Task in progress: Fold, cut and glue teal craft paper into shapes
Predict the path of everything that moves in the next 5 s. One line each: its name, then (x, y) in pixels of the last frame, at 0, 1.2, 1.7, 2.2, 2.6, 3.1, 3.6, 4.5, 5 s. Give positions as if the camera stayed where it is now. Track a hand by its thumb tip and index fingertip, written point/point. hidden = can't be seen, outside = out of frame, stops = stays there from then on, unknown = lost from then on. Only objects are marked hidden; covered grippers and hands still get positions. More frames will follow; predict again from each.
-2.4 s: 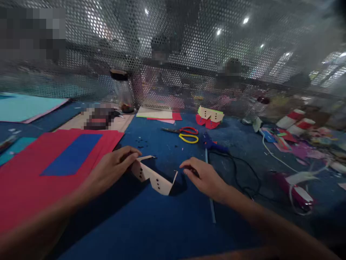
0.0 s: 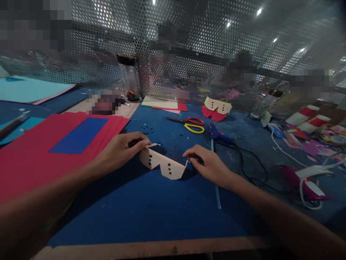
beige paper glasses with black dots: (163, 162) (162, 163) (164, 163) (164, 164) (163, 164) (165, 161) (206, 102) (220, 95) (219, 99)
left hand: (151, 141)/(150, 146) (152, 142)/(150, 147) (152, 144)/(148, 152) (149, 137)/(144, 145) (148, 136)/(143, 144) (147, 136)/(143, 143) (148, 138)/(141, 145) (147, 142)/(141, 150) (146, 144)/(142, 151)
right hand: (192, 159)/(184, 157) (187, 165)/(185, 164) (187, 163)/(186, 162) (190, 158)/(186, 155) (187, 164)/(186, 161) (187, 161)/(187, 161) (225, 108)/(221, 110) (234, 94)/(231, 95) (230, 98)/(232, 97)

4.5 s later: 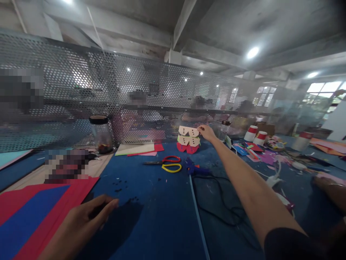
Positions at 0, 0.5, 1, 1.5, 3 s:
beige paper glasses with black dots: (189, 131) (189, 134) (187, 138) (187, 140) (188, 137)

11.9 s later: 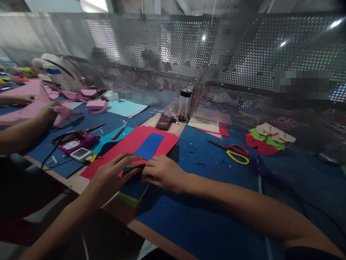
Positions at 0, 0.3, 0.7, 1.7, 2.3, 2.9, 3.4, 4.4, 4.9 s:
teal paper sheet: (135, 188) (136, 189) (139, 178) (211, 200) (217, 200) (224, 205) (220, 198) (218, 193) (215, 195)
blue hot glue gun: (264, 168) (264, 168) (264, 168) (264, 168) (264, 168) (265, 169) (266, 170) (306, 190) (306, 190)
bunch of red paper sheets: (130, 148) (130, 149) (128, 150) (131, 158) stops
left hand: (137, 169)/(141, 160) (126, 179)/(141, 163) (126, 173)/(135, 164) (150, 202)/(153, 176) outside/(229, 240) outside/(222, 249) (201, 241)/(211, 238) (201, 214)/(196, 198) (191, 204)/(184, 177)
right hand: (141, 181)/(143, 178) (141, 180)/(144, 178) (148, 178)/(149, 177) (264, 186)/(253, 191) (262, 180)/(251, 190) (283, 176)/(264, 178) (271, 177)/(272, 171) (236, 230)/(236, 223) (235, 222)/(241, 225)

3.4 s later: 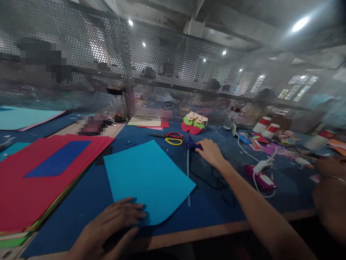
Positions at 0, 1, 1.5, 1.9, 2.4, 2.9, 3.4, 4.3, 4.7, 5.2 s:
teal paper sheet: (147, 178) (141, 172) (135, 175) (135, 173) (136, 170) (136, 167) stops
blue hot glue gun: (194, 145) (208, 147) stops
left hand: (133, 228)/(144, 218) (123, 201)/(123, 190) (112, 197)/(103, 174) (131, 210)/(139, 195) (155, 211)/(157, 183) (159, 202)/(159, 180) (157, 201)/(161, 182) (159, 204)/(163, 183) stops
right hand: (197, 149)/(197, 145) (163, 198)/(167, 193) (160, 191)/(169, 191) (162, 187)/(176, 188) (166, 177)/(167, 170) (169, 179)/(168, 175) (171, 178)/(169, 174) stops

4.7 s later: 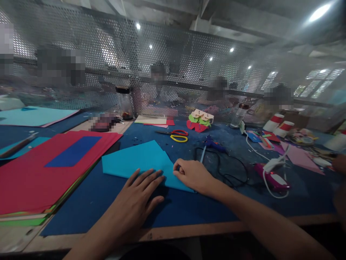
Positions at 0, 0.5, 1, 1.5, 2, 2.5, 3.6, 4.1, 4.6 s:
right hand: (176, 172)/(175, 171) (176, 172)/(176, 171) (180, 170)/(178, 170) (194, 162)/(193, 164) (185, 174)/(185, 176) (184, 177)/(183, 178) (189, 189)/(184, 182) (192, 192)/(184, 185) (193, 195)/(184, 184)

